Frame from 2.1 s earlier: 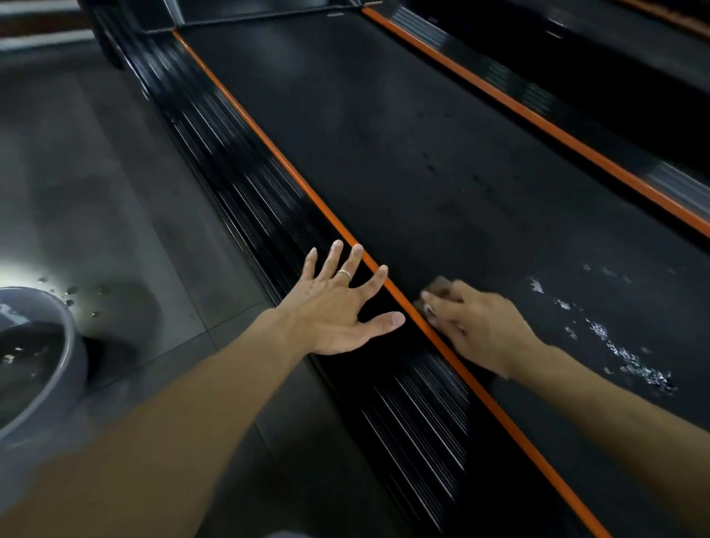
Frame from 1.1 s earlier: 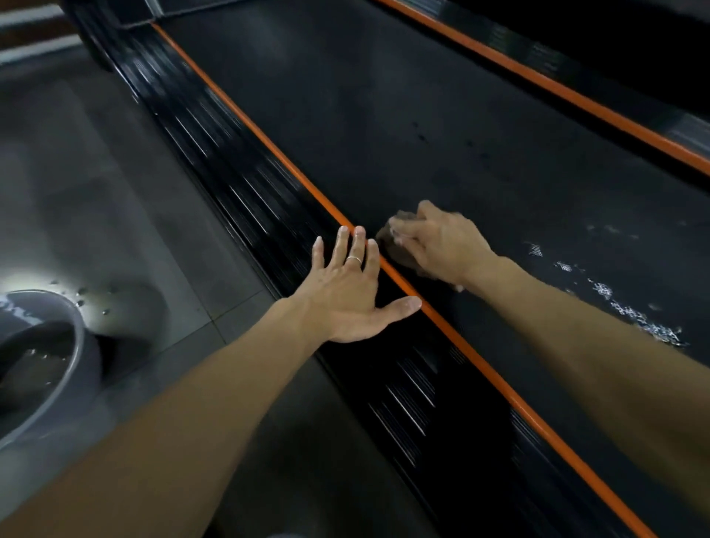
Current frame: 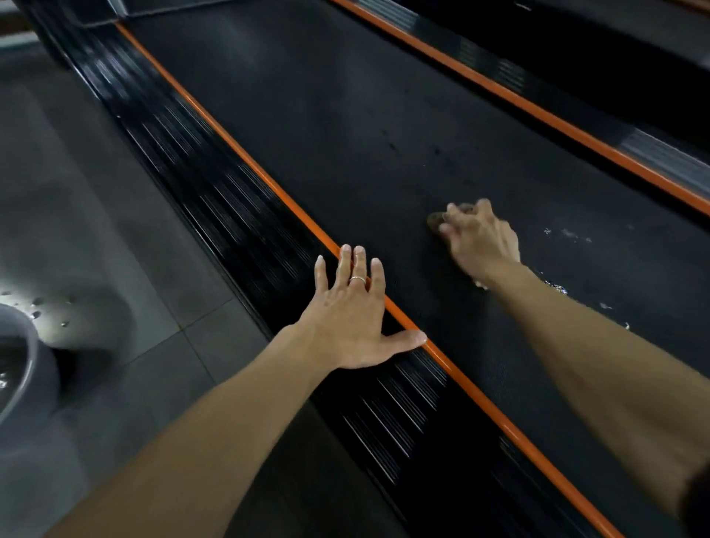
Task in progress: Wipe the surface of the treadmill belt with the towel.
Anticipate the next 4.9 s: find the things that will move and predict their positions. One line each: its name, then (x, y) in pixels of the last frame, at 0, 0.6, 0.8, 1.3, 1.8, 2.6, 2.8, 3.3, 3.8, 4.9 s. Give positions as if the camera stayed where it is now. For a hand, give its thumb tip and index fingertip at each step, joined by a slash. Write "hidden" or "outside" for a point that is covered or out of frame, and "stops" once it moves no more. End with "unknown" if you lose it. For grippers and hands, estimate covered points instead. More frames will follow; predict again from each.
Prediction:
brown towel with white trim: (442, 221) (399, 181) (393, 238) (432, 276) (470, 281) (473, 342) (428, 283) (497, 286) (525, 267) (524, 315)
left hand: (421, 334)/(375, 256) (416, 343)/(373, 257) (415, 342)/(371, 256) (415, 342)/(373, 255) (436, 366)/(391, 276) (436, 364)/(390, 273) (436, 366)/(390, 275) (439, 368)/(399, 281) (477, 392)/(409, 293) (517, 418)/(436, 311)
right hand: (444, 221)/(448, 204) (403, 179)/(413, 177) (396, 252)/(393, 232) (436, 296)/(434, 267) (477, 296)/(481, 270) (477, 361)/(459, 328) (431, 293)/(426, 263) (500, 294)/(499, 266) (530, 273)/(534, 262) (533, 331)/(532, 300)

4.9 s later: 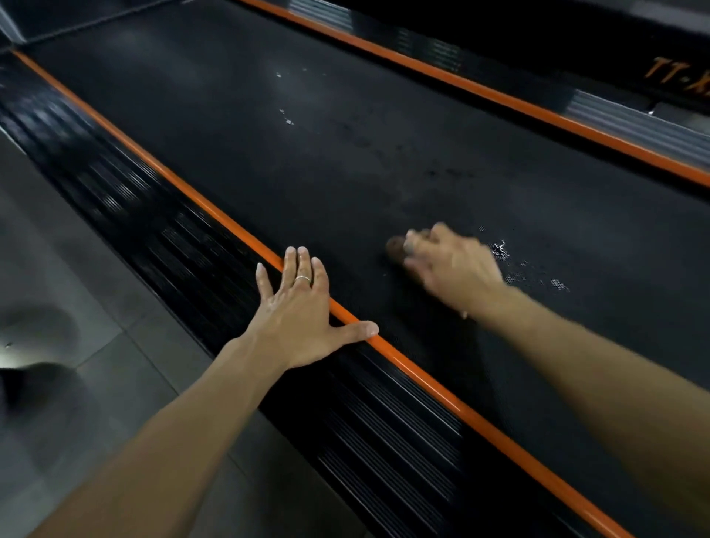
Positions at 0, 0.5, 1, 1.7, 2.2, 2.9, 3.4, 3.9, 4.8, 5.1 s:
brown towel with white trim: (402, 247) (441, 326) (453, 331) (448, 356) (483, 386) (495, 384) (574, 450) (523, 400) (492, 238) (493, 354)
left hand: (377, 329)/(315, 255) (374, 327)/(314, 255) (373, 326)/(314, 255) (379, 370)/(320, 269) (378, 370)/(319, 271) (426, 390)/(350, 300) (492, 432)/(376, 333) (502, 434)/(383, 325) (499, 421)/(376, 313) (499, 422)/(377, 315)
right hand: (408, 259)/(408, 233) (455, 348)/(438, 333) (467, 338)/(452, 333) (461, 370)/(443, 369) (504, 409)/(473, 399) (511, 406)/(482, 391) (589, 479)/(558, 466) (546, 416)/(520, 405) (505, 210)/(499, 211) (505, 363)/(482, 345)

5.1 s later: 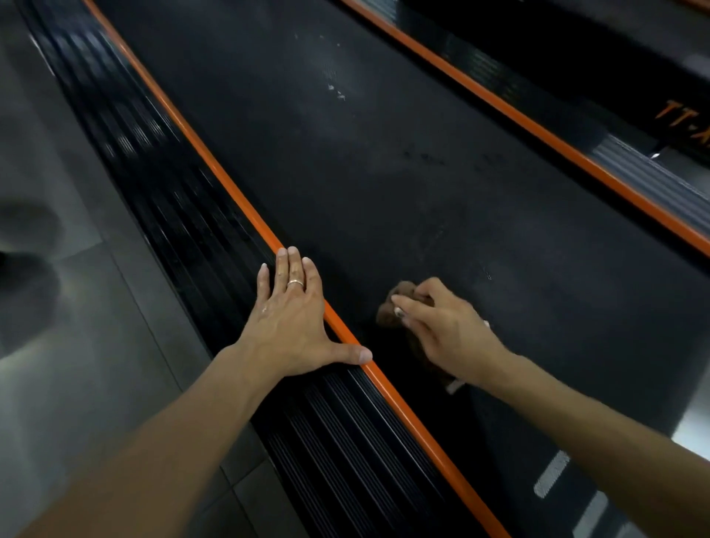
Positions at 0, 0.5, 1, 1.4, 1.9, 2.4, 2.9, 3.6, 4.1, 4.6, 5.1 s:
brown towel with white trim: (399, 311) (378, 303) (381, 280) (424, 228) (497, 323) (501, 362) (499, 378) (483, 382) (548, 378) (535, 401) (537, 448)
left hand: (376, 357)/(306, 254) (374, 356)/(305, 255) (374, 356)/(306, 254) (373, 352)/(305, 254) (372, 353)/(305, 253) (391, 375)/(330, 284) (421, 438)/(362, 310) (425, 437)/(367, 321) (423, 433)/(365, 318) (428, 437)/(377, 325) (459, 507)/(411, 359)
right hand: (406, 320)/(393, 302) (386, 318)/(375, 310) (387, 299)/(385, 284) (434, 233)/(427, 223) (506, 284)/(505, 279) (512, 328)/(502, 320) (513, 349)/(505, 338) (483, 379)/(477, 356) (578, 349)/(566, 339) (561, 369)/(552, 361) (535, 458)/(524, 427)

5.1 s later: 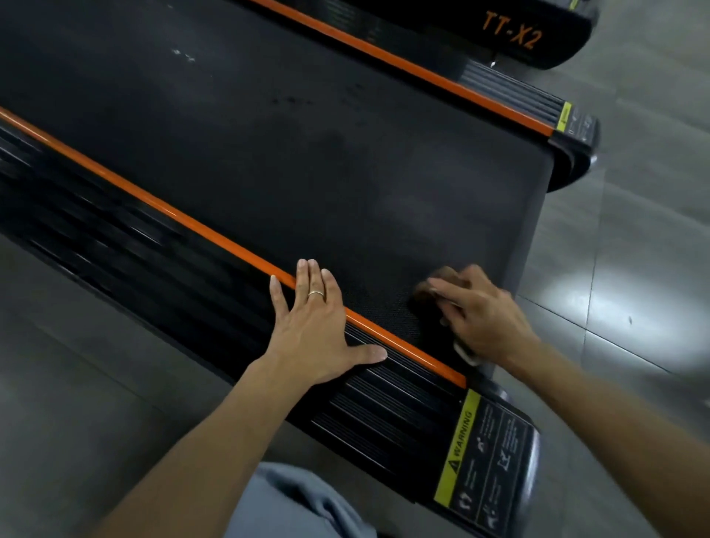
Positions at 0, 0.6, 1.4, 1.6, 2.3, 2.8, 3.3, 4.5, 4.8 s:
brown towel with white trim: (434, 294) (449, 335) (411, 252) (412, 296) (384, 231) (442, 278) (443, 300) (475, 299) (324, 337)
left hand: (386, 349)/(323, 265) (389, 350)/(325, 265) (390, 356)/(331, 252) (390, 356)/(329, 248) (390, 356)/(335, 242) (390, 353)/(333, 243) (395, 357)/(348, 253) (369, 360)/(325, 262) (279, 410)/(246, 288)
right hand: (434, 300)/(423, 284) (461, 344)/(437, 333) (404, 234)/(398, 224) (412, 295)/(399, 283) (383, 215)/(376, 212) (432, 265)/(424, 256) (435, 282)/(424, 269) (487, 266)/(480, 234) (303, 378)/(310, 313)

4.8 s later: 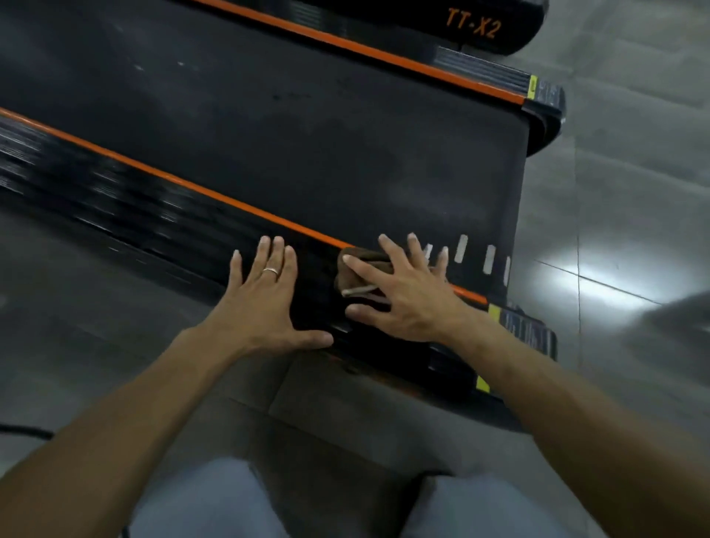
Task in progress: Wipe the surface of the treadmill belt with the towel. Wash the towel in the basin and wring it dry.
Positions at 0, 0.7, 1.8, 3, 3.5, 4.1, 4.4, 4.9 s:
brown towel with white trim: (362, 274) (272, 236) (277, 310) (463, 361) (459, 292) (274, 271) outside outside
left hand: (333, 335)/(289, 243) (286, 331)/(232, 246) (277, 358)/(236, 267) (447, 382)/(422, 287) (446, 385)/(421, 288) (255, 292)/(253, 278) outside outside
right hand: (349, 309)/(346, 258) (280, 249)/(268, 228) (296, 319)/(265, 293) (473, 380)/(457, 343) (467, 302)/(457, 273) (273, 294)/(271, 259) outside outside

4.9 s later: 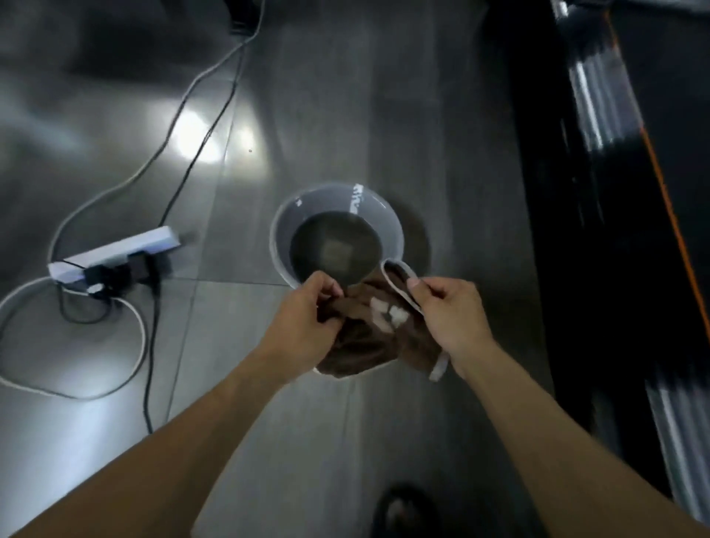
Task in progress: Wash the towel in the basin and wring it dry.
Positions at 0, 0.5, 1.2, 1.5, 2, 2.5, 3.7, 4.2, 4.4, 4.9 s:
brown towel with white trim: (372, 329) (334, 239) (334, 244) (334, 245) (322, 245) (327, 238) (335, 224) (336, 224) (338, 229) (333, 216)
left hand: (341, 313)/(346, 301) (321, 236)/(320, 221) (324, 224)/(325, 226) (327, 217)/(334, 227) (318, 226)/(327, 235) (320, 248)/(314, 235) (344, 250)/(339, 227) (338, 251)/(344, 239) (337, 244)/(340, 235) (347, 249)/(343, 220)
right hand: (409, 277)/(401, 297) (354, 228)/(355, 208) (330, 223)/(332, 219) (333, 206)/(344, 226) (327, 222)/(329, 226) (340, 242)/(341, 229) (338, 228)/(339, 212) (348, 233)/(328, 201) (343, 240)/(344, 226) (327, 213)/(325, 228)

